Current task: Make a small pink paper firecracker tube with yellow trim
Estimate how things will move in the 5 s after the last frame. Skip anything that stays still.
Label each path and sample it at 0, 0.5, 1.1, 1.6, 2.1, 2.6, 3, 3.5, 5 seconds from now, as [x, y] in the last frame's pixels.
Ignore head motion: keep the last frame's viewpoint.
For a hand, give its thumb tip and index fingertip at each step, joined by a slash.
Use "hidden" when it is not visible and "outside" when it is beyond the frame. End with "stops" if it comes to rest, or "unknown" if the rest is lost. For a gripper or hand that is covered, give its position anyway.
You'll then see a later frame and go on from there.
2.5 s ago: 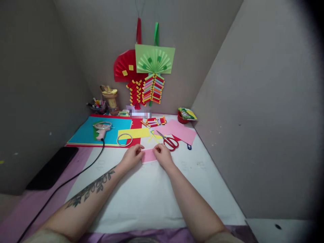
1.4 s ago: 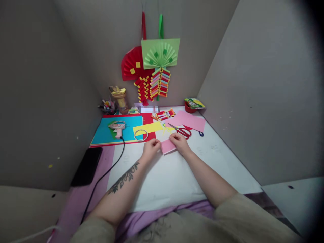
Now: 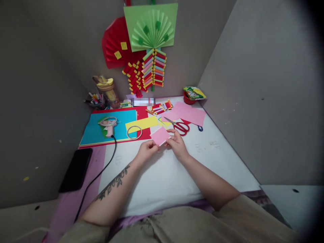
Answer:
small pink paper rectangle: [160, 136] [152, 132] [152, 133] [153, 138] [153, 137] [156, 136] [162, 140] [159, 141] [158, 141]
left hand: [159, 147]/[159, 150] [155, 141]/[154, 145] [156, 143]/[157, 147] [156, 145]/[158, 149] [156, 145]/[157, 148] [156, 146]/[156, 149] [158, 150]/[157, 152] [151, 140]/[151, 142] [149, 140]/[148, 142]
right hand: [167, 140]/[167, 132] [165, 140]/[164, 137] [160, 143]/[157, 143] [161, 144]/[158, 145] [161, 144]/[158, 144] [176, 132]/[174, 133] [169, 134]/[168, 129] [167, 137]/[165, 133] [162, 148]/[159, 144]

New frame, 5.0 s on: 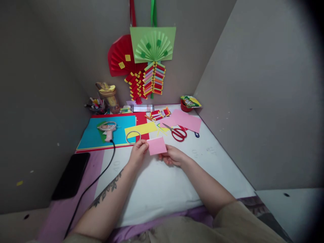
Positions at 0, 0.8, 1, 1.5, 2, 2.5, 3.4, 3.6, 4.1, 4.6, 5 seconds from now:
small pink paper rectangle: [157, 146] [158, 150] [159, 151] [160, 155] [159, 154] [160, 156] stops
left hand: [149, 145]/[148, 146] [156, 152]/[158, 153] [157, 154]/[160, 155] [156, 154]/[159, 156] [156, 150]/[157, 153] stops

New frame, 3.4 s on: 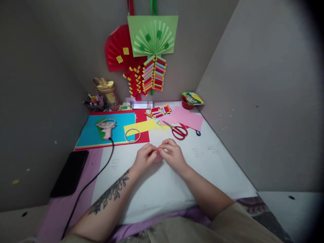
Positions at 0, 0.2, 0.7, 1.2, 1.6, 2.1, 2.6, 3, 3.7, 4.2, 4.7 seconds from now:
small pink paper rectangle: [158, 157] [159, 156] [159, 155] [158, 154] [158, 155] [159, 155] [160, 155] [161, 154] [159, 147] [159, 148] [160, 149]
left hand: [156, 152]/[158, 153] [156, 151]/[158, 153] [156, 149]/[157, 150] [154, 149]/[155, 150] [155, 150]/[157, 151] [157, 151]/[159, 151] [156, 150]/[158, 152] [155, 151]/[157, 152] [151, 144]/[151, 145] [152, 147]/[154, 147] [154, 151]/[156, 152]
right hand: [161, 149]/[157, 150] [161, 148]/[158, 150] [161, 148]/[161, 150] [161, 148]/[160, 147] [160, 149]/[158, 148] [160, 149]/[157, 150] [161, 148]/[158, 149] [163, 146]/[161, 148] [189, 130]/[190, 126] [165, 146]/[163, 138] [166, 131]/[166, 132]

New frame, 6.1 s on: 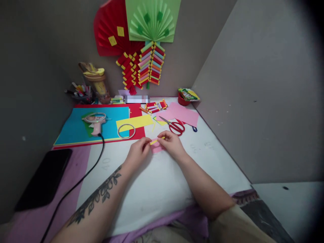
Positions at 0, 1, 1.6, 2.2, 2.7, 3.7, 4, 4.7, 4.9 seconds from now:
left hand: [148, 144]/[152, 142] [149, 142]/[150, 140] [153, 151]/[155, 151] [153, 150]/[153, 151] [152, 151]/[154, 150] [151, 151]/[151, 151] stops

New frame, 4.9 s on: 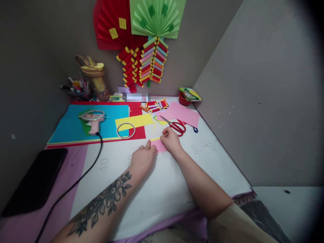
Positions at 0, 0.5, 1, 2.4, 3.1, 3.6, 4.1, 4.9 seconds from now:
thin yellow paper strip: hidden hidden hidden [157, 146] [166, 149] [168, 151] [162, 151] [161, 151]
left hand: [150, 154]/[153, 150] [150, 154]/[152, 150] [149, 153]/[152, 151] [156, 146]/[153, 150] [155, 150]/[156, 149] [157, 153]/[159, 155] [152, 151]/[156, 150] [152, 150]/[155, 149]
right hand: [164, 138]/[163, 134] [165, 137]/[161, 134] [167, 139]/[162, 139] [155, 148]/[155, 143] [168, 148]/[169, 150] [164, 149]/[166, 151] [161, 149]/[164, 147] [161, 150]/[162, 150]

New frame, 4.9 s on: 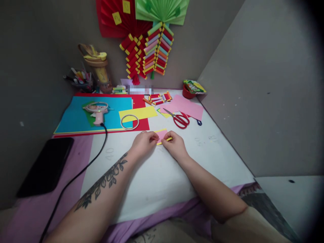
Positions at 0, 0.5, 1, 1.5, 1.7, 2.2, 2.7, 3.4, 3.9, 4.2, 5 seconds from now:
thin yellow paper strip: [161, 131] [161, 131] [161, 131] [162, 130] [162, 130] [162, 130] [162, 130] [161, 131] [161, 131] [160, 132] [165, 124]
left hand: [155, 141]/[159, 139] [156, 143]/[159, 140] [155, 143]/[159, 139] [154, 143]/[159, 139] [155, 143]/[159, 139] [155, 143]/[160, 139] [155, 143]/[159, 138] [156, 141]/[157, 134] [156, 144]/[156, 135] [157, 144]/[153, 130] [162, 127]/[159, 127]
right hand: [164, 140]/[165, 140] [164, 140]/[165, 140] [166, 139]/[167, 139] [173, 139]/[172, 137] [172, 139]/[172, 137] [172, 140]/[172, 138] [169, 148]/[159, 144] [174, 141]/[170, 139] [169, 139]/[170, 139] [170, 140]/[169, 140] [172, 123]/[172, 126]

